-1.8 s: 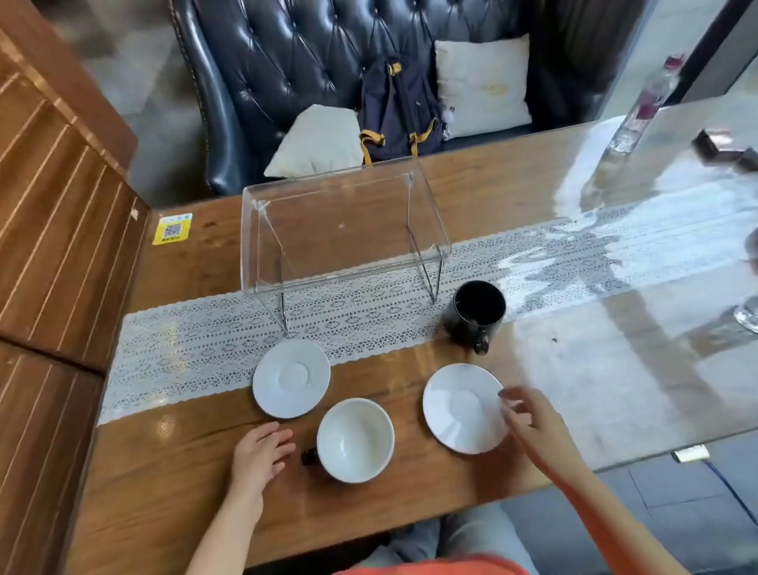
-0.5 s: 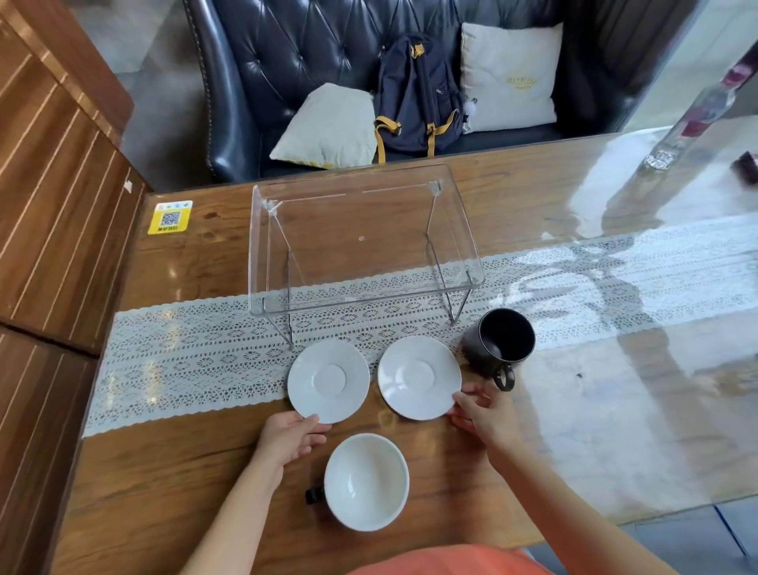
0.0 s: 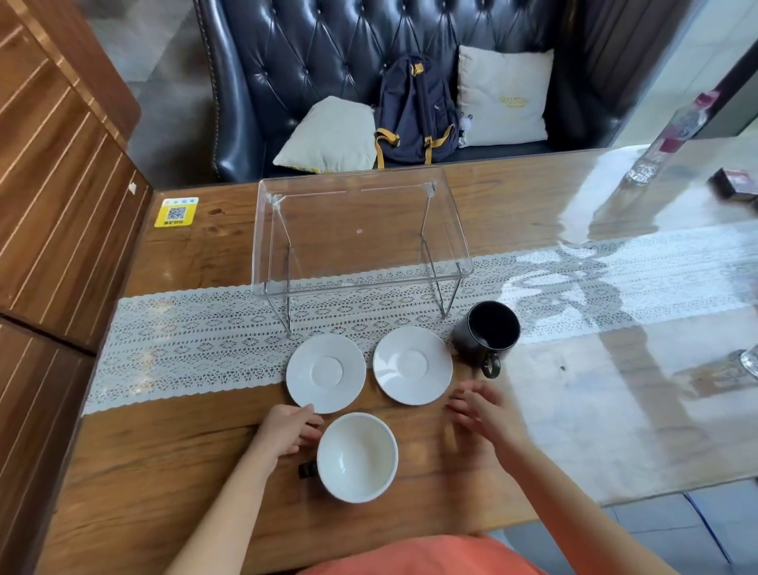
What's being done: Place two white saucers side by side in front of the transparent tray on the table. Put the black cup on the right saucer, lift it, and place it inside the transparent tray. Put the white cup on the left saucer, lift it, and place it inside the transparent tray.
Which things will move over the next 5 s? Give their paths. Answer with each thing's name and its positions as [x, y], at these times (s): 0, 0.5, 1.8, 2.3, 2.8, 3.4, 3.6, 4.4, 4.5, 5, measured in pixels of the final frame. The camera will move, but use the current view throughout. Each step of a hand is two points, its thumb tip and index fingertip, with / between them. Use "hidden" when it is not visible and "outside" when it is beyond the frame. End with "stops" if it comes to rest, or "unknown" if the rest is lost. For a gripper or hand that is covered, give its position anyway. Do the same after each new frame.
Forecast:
white saucer: [412, 365] [412, 365] [412, 365] [412, 366] [429, 374] [414, 238] [403, 242] [420, 247] stops
black mug: [487, 334] [482, 333] [412, 356] [415, 358] [437, 359] [421, 217] [405, 223] [426, 230] stops
wide cup with white interior: [356, 458] [362, 457] [323, 362] [323, 364] stops
left hand: [313, 405]/[324, 421] [385, 511]/[386, 408] [367, 377]/[310, 328] [408, 380]/[385, 367] [423, 374]/[412, 360] [404, 229]/[393, 215] [397, 231]/[377, 221] [390, 250]/[377, 237] [329, 259]/[325, 244] [287, 357]/[291, 349]
right hand: [464, 396]/[456, 391] [464, 337]/[493, 299] [398, 384]/[416, 320] [432, 363]/[436, 351] [456, 365]/[457, 350] [440, 212]/[439, 212] [424, 215]/[425, 221] [483, 197]/[467, 211] [515, 237]/[502, 241] [341, 372]/[349, 358]

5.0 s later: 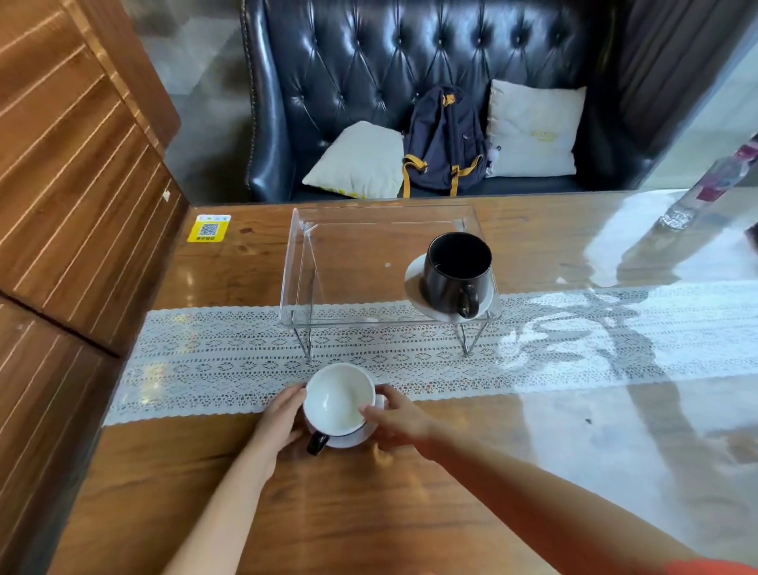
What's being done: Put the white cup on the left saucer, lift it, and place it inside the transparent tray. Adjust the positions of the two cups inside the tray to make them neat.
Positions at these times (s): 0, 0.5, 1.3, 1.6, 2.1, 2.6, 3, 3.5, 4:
white saucer: [345, 411] [350, 402] [338, 291] [335, 294] [328, 291] [331, 276] [331, 243] stops
wide cup with white interior: [339, 401] [352, 383] [333, 270] [333, 272] [322, 273] [324, 255] [326, 224] stops
left hand: [307, 388]/[311, 378] [302, 397]/[306, 363] [319, 276]/[303, 267] [326, 326]/[314, 296] [318, 357]/[303, 302] [300, 315]/[307, 291] [306, 285]/[309, 254] [310, 291]/[304, 252] [380, 329]/[380, 283]
right hand: [360, 408]/[367, 392] [386, 376]/[380, 355] [362, 257]/[356, 260] [363, 288]/[367, 280] [341, 336]/[348, 317] [342, 324]/[353, 284] [339, 292]/[351, 251] [342, 294]/[353, 250] [512, 259]/[491, 239]

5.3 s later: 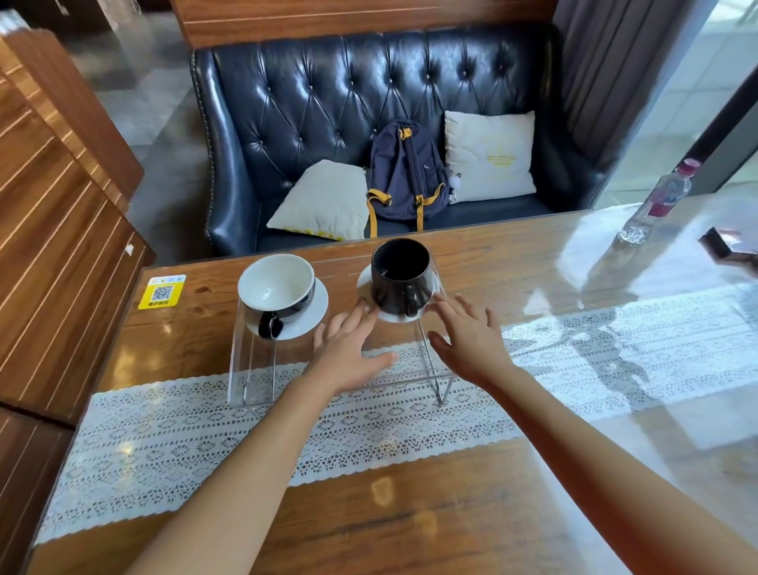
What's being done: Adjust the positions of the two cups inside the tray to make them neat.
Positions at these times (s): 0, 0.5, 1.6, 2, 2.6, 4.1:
left hand: [394, 352]/[379, 302] [392, 352]/[378, 303] [392, 357]/[378, 303] [396, 356]/[372, 299] [263, 345]/[241, 323] [277, 367]/[260, 331]
right hand: [430, 331]/[425, 311] [412, 305]/[425, 264] [403, 300]/[420, 262] [414, 303]/[425, 261] [296, 293]/[307, 271] [312, 310]/[315, 288]

